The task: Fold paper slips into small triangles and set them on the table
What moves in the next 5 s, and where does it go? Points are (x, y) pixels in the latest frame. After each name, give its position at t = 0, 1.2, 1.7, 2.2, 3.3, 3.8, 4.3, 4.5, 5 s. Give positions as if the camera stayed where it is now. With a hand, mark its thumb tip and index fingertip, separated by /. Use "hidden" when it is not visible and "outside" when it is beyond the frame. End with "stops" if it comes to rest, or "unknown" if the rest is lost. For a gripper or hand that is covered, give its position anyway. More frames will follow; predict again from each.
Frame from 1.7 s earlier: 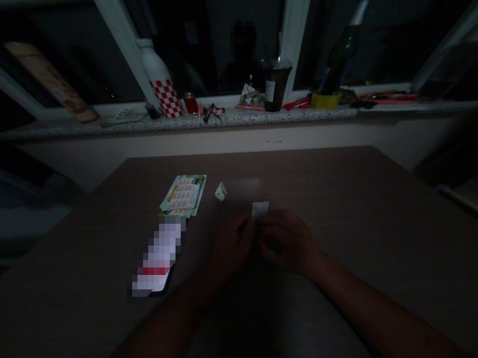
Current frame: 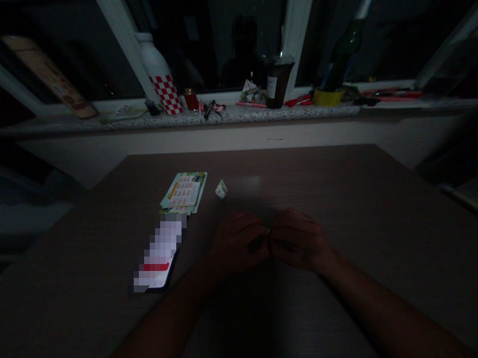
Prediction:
printed green and white paper slip: (268, 233) (270, 226) (269, 226) (270, 231) (262, 239) (266, 235) (266, 228) (270, 222) (266, 223)
left hand: (267, 240)/(268, 240) (263, 229)/(265, 228) (262, 230)/(262, 228) (266, 235)/(268, 236) (262, 228)/(262, 230) (260, 231)/(258, 235) (244, 221)/(240, 228) (243, 217)/(243, 219) (264, 238)/(262, 216)
right hand: (271, 243)/(271, 243) (279, 231)/(275, 227) (280, 230)/(277, 227) (274, 233)/(274, 232) (268, 231)/(266, 232) (270, 229)/(267, 230) (277, 217)/(275, 219) (282, 213)/(281, 214) (278, 212)/(274, 209)

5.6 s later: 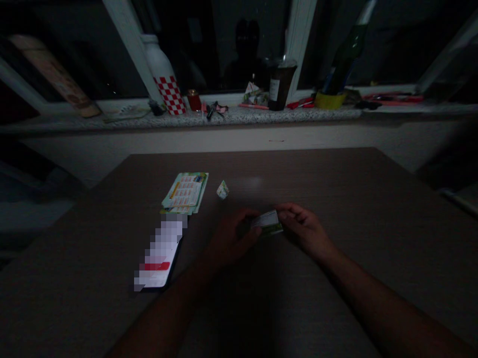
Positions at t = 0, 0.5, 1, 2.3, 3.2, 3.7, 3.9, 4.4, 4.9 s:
printed green and white paper slip: (267, 224) (263, 232) (267, 219) (265, 229) (265, 225) stops
left hand: (259, 229)/(260, 216) (258, 222)/(258, 213) (262, 240)/(271, 234) unknown
right hand: (280, 215)/(275, 212) (272, 227)/(272, 230) (274, 225)/(280, 234) (273, 234)/(266, 223) (272, 236)/(265, 228) (270, 233)/(265, 229) (268, 233)/(265, 228) stops

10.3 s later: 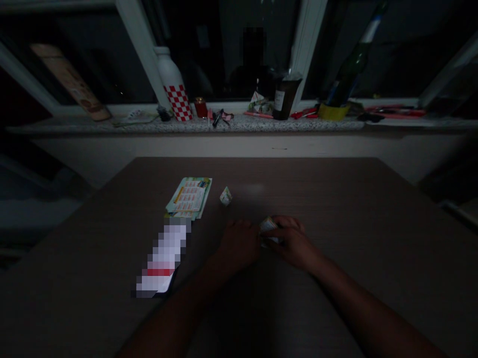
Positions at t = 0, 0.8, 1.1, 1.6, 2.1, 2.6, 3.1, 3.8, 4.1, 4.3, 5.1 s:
printed green and white paper slip: (269, 231) (269, 230) (269, 231) (268, 231) (266, 231) (262, 233) (269, 236) (272, 229) (275, 238) (272, 241) (266, 238)
left hand: (260, 238)/(257, 236) (259, 237)/(256, 237) (260, 238)/(256, 238) (265, 241)/(256, 237) (268, 244)/(253, 240) (248, 240)/(241, 241) (260, 251)/(261, 241) (264, 237)/(264, 237) (267, 240)/(265, 241) (267, 241)/(266, 240) (257, 235)/(254, 238)
right hand: (268, 243)/(260, 234) (267, 242)/(261, 235) (269, 244)/(261, 235) (271, 246)/(262, 235) (270, 246)/(262, 235) (271, 246)/(262, 234) (271, 241)/(263, 234) (281, 227)/(275, 225) (278, 236)/(274, 233) (277, 238)/(274, 239) (276, 248)/(273, 248)

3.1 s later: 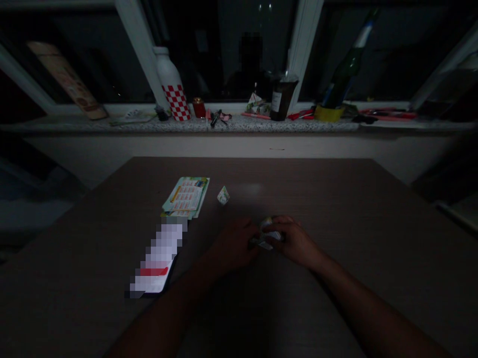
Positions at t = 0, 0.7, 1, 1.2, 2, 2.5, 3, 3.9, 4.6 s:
printed green and white paper slip: (267, 235) (270, 226) (272, 235) (270, 238) (263, 235) (258, 228) (263, 231) (261, 236) (265, 225)
left hand: (258, 250)/(259, 239) (261, 234)/(261, 234) (265, 237)/(263, 239) (265, 238)/(263, 238) (254, 232)/(251, 236) (241, 221)/(239, 227) (261, 227)/(257, 219) (263, 229)/(257, 222) (253, 225)/(260, 220)
right hand: (269, 239)/(261, 232) (278, 225)/(273, 222) (276, 233)/(272, 230) (274, 236)/(272, 236) (274, 245)/(270, 245) (274, 238)/(272, 238) (277, 227)/(276, 229) (272, 244)/(264, 234) (273, 236)/(272, 228)

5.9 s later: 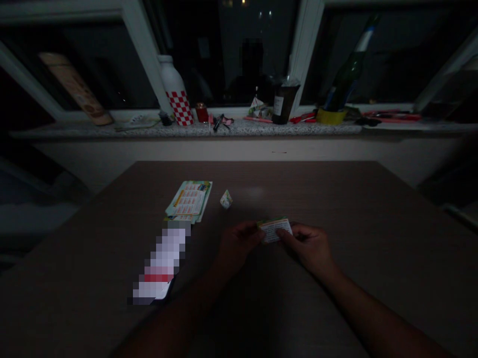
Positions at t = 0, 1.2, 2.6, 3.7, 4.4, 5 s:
printed green and white paper slip: (274, 231) (274, 232) (271, 223) (271, 228) (267, 227) (263, 242)
left hand: (266, 233)/(265, 226) (264, 232)/(265, 232) (260, 227)/(261, 230) (261, 228)/(262, 234) (257, 227)/(258, 234) (258, 236)/(254, 245)
right hand: (279, 232)/(281, 240) (278, 229)/(280, 242) (264, 240)/(267, 245) (278, 231)/(278, 248) (286, 227)/(281, 243) (274, 247)/(263, 242)

